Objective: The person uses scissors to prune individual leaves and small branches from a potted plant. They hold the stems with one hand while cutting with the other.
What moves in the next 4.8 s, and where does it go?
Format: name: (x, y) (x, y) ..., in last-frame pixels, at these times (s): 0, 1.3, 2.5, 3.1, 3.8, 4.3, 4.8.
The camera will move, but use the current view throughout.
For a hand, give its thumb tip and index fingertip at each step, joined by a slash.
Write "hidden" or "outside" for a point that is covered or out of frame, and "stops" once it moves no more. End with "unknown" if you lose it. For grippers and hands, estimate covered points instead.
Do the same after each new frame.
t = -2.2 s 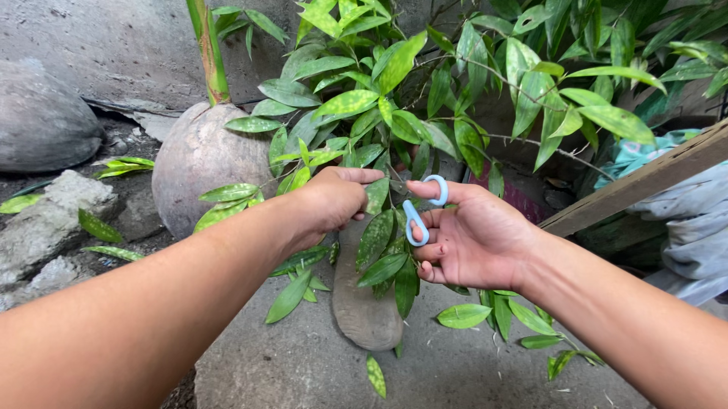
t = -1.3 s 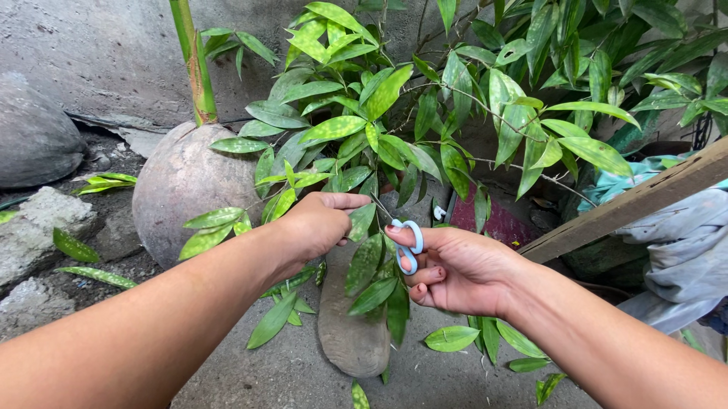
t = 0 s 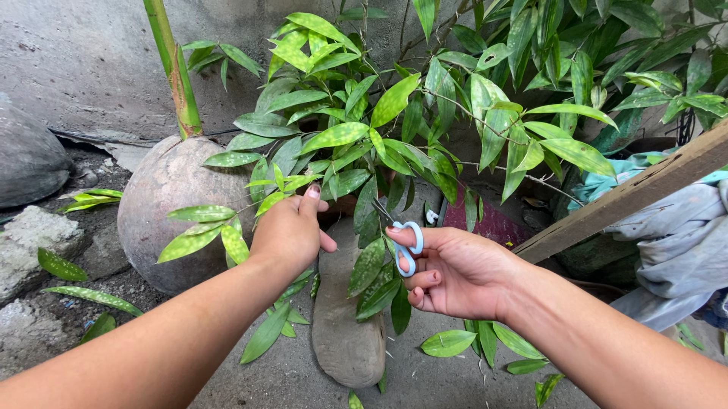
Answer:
light blue-handled scissors: (402, 234) (401, 237) (413, 234) (422, 243) (401, 228) stops
small sprig with dark spotted leaves: (381, 278) (438, 230) (408, 271) (399, 271) (388, 272) stops
left hand: (316, 188)/(325, 208) (355, 238)/(350, 197) (387, 231)/(379, 213) (374, 215)/(373, 215) (355, 224)/(357, 204) (358, 240)/(375, 205) (357, 235)/(373, 202)
right hand: (397, 230)/(407, 248) (397, 231)/(406, 245) (396, 227)/(419, 261) (409, 239)/(442, 262) (395, 215)/(405, 245) (395, 218)/(409, 247) (394, 224)/(410, 244)

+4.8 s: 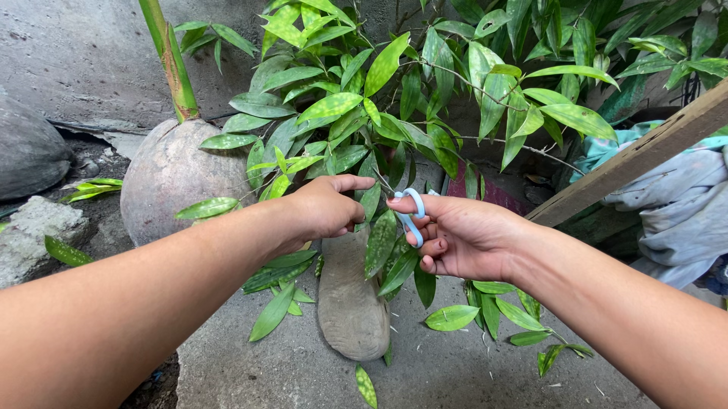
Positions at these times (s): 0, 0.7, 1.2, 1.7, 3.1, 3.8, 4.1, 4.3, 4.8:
light blue-handled scissors: (403, 206) (405, 210) (400, 214) (394, 221) (429, 179) (412, 183) stops
small sprig with dark spotted leaves: (396, 254) (397, 255) (407, 257) (413, 267) (422, 244) (401, 244) (397, 246) stops
left hand: (359, 218)/(374, 185) (362, 212)/(376, 181) (359, 218)/(367, 197) (372, 209)/(367, 196) (401, 198)/(407, 198) (386, 194)/(393, 207) (387, 193)/(385, 209) (388, 189)/(376, 202) (387, 198)/(386, 208)
right hand: (395, 204)/(412, 223) (397, 211)/(412, 222) (391, 223)/(408, 233) (390, 242)/(405, 241) (419, 182)/(420, 202) (408, 189)/(413, 201) (400, 191)/(411, 204) (400, 191)/(410, 204) (402, 190)/(395, 202)

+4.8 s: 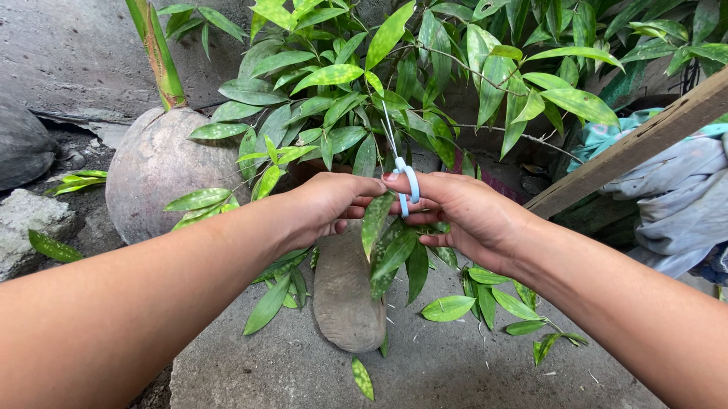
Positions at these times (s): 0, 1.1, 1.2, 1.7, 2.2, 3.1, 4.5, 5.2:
light blue-handled scissors: (403, 173) (398, 180) (400, 179) (400, 178) (409, 167) (403, 174) (447, 146) (452, 139)
small sprig with dark spotted leaves: (392, 242) (394, 250) (396, 250) (393, 250) (389, 251) (388, 248) (408, 247) (391, 248)
left hand: (381, 188)/(381, 199) (378, 202)/(380, 210) (378, 200)/(379, 211) (372, 196)/(370, 214) (376, 193)/(370, 211) (367, 204)/(366, 197) (392, 201)/(390, 216) (389, 198)/(385, 213)
right hand: (397, 179)/(389, 192) (390, 191)/(386, 204) (393, 190)/(388, 203) (391, 194)/(404, 201) (402, 169)/(403, 190) (399, 172)/(395, 201) (442, 135)/(428, 173) (443, 130)/(431, 153)

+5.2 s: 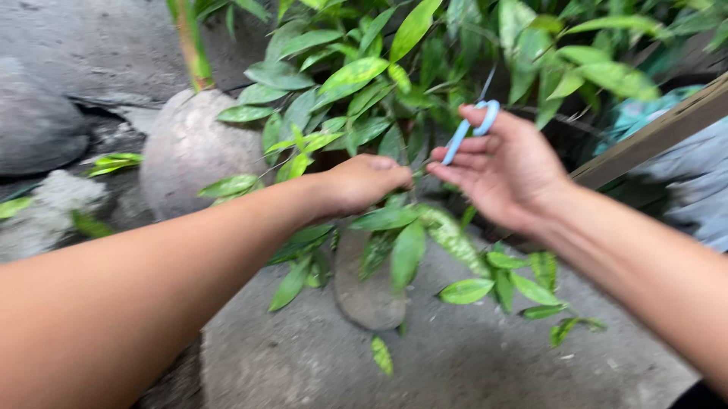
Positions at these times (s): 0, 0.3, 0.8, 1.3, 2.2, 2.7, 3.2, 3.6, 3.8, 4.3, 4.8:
light blue-handled scissors: (475, 117) (469, 117) (432, 133) (429, 136) (432, 134) (435, 133) (434, 137) (416, 145) (422, 146) (421, 143) (423, 140)
small sprig with dark spotted leaves: (412, 229) (403, 231) (401, 231) (400, 236) (415, 227) (371, 254) (381, 247) (398, 232) (399, 227) (406, 220) (402, 215)
left hand: (409, 179)/(405, 195) (408, 177)/(399, 195) (395, 182)/(384, 200) (399, 190)/(389, 197) (399, 185)/(394, 193) (388, 202)/(378, 195) (382, 195)/(375, 192) (388, 182)/(388, 184) (388, 185)/(381, 178) stops
right hand: (467, 108)/(453, 132) (471, 102)/(442, 137) (424, 130)/(418, 156) (422, 140)/(418, 152) (427, 136)/(424, 153) (432, 131)/(427, 145) (424, 142)/(435, 159) (411, 148)/(402, 170) (418, 148)/(412, 170) (416, 138)/(408, 174) (416, 129)/(401, 169)

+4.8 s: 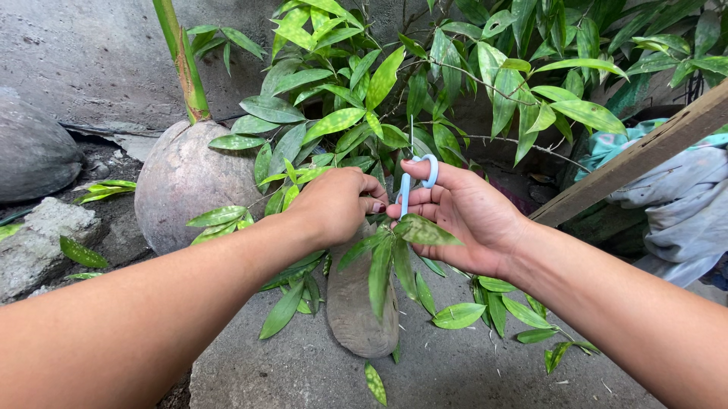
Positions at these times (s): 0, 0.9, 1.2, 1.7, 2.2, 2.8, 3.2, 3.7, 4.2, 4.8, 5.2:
light blue-handled scissors: (415, 170) (438, 160) (440, 164) (439, 164) (431, 174) (443, 185) (472, 224) (448, 229) (456, 243) (476, 233) (516, 175)
small sprig with dark spotted leaves: (395, 241) (407, 233) (414, 236) (415, 240) (407, 255) (460, 241) (484, 249) (488, 256) (452, 254) (455, 255) (450, 247)
long thin branch with bright green leaves: (530, 90) (530, 90) (530, 90) (530, 90) (530, 90) (530, 90) (530, 90) (514, 128) (416, 200) (401, 196) (418, 191)
left hand: (380, 208)/(379, 204) (380, 199)/(381, 197) (374, 186)/(377, 188) (399, 195)/(395, 206) (389, 207)/(388, 210) (390, 183)/(396, 174) (490, 95)/(482, 115) (483, 129)/(482, 133) (403, 189)/(400, 197) (391, 179)/(388, 180) (408, 173)/(402, 175)
right hand: (409, 160)/(395, 197) (440, 143)/(406, 188) (441, 147)/(411, 191) (438, 149)/(409, 194) (421, 175)/(422, 203) (430, 203)/(467, 204) (460, 234)/(489, 242) (444, 247)/(463, 257) (439, 240)/(460, 262) (462, 237)/(478, 245) (511, 185)/(517, 197)

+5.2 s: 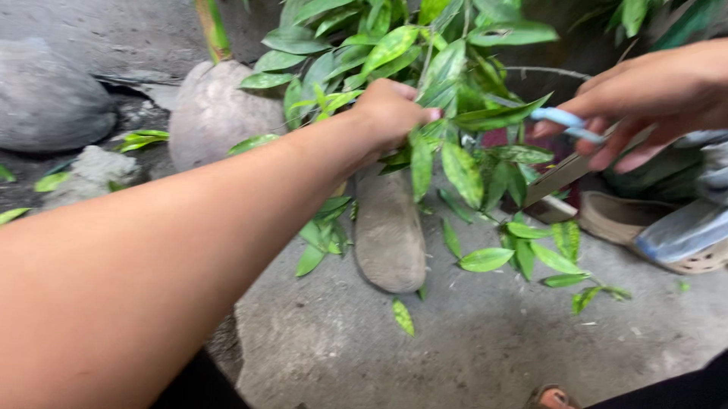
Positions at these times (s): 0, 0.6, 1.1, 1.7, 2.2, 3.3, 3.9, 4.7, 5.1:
light blue-handled scissors: (555, 118) outside (535, 33) outside outside (514, 7) (512, 12) (504, 16) (500, 18)
long thin branch with bright green leaves: (453, 131) (444, 136) (449, 131) (448, 133) (471, 118) (452, 139) (426, 111) (452, 139) (455, 138)
left hand: (438, 118)/(432, 121) (435, 124)/(433, 126) (438, 123)/(435, 123) (436, 125)/(433, 126) (431, 67)/(431, 61) (470, 129)/(442, 146) (426, 101)/(410, 77) (444, 116)/(426, 121) (450, 128)/(428, 129)
right hand: (549, 129)/(554, 143) outside/(579, 28) (531, 40)/(520, 53) outside/(541, 7) outside (511, 4)/(496, 22) (509, 11)/(491, 28) (502, 16)/(484, 35) (498, 20)/(478, 39)

